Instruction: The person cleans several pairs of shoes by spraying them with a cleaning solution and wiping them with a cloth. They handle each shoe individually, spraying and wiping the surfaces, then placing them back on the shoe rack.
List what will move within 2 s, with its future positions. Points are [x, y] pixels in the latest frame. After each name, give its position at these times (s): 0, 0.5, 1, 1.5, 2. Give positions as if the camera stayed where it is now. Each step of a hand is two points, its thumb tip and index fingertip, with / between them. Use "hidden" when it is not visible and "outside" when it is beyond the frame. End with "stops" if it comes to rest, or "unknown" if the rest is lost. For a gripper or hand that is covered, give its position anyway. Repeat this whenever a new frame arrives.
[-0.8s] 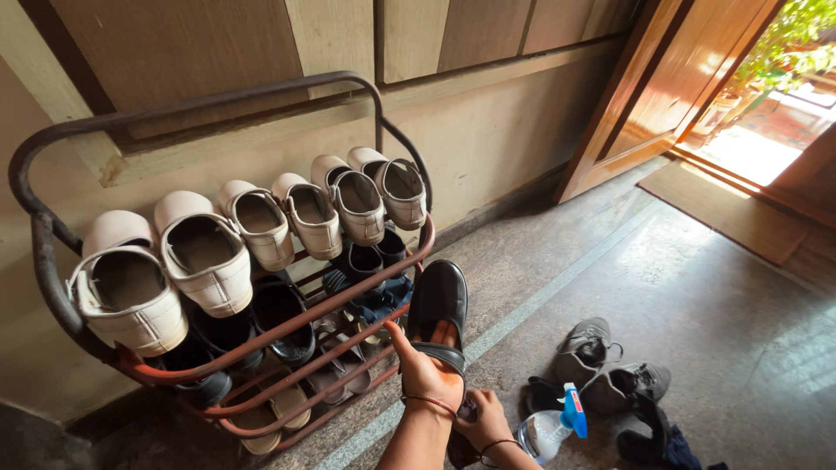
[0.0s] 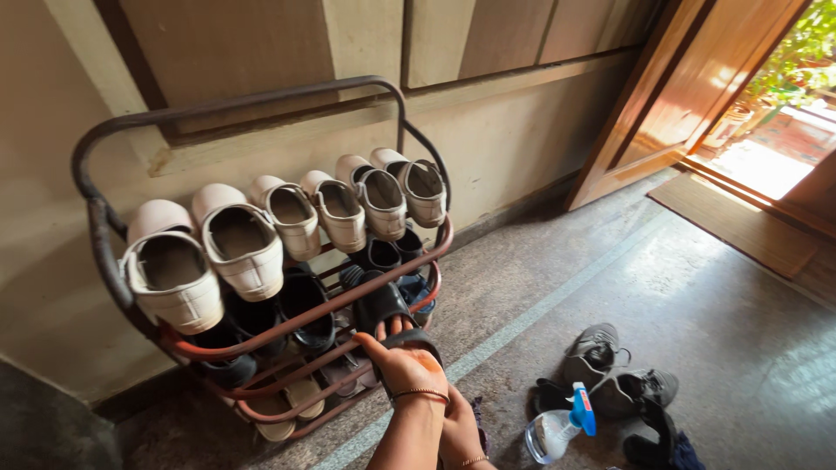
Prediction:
black strap shoe: [396, 326] [360, 288] [353, 276] [356, 276] [360, 277]
left hand: [356, 337]/[381, 312] [307, 338]/[340, 320] [292, 342]/[326, 324] [298, 340]/[332, 325] [316, 341]/[345, 333]
right hand: [421, 402]/[427, 377] [373, 313]/[375, 307] [363, 299]/[371, 297] [361, 298]/[362, 300] [396, 291]/[396, 285]

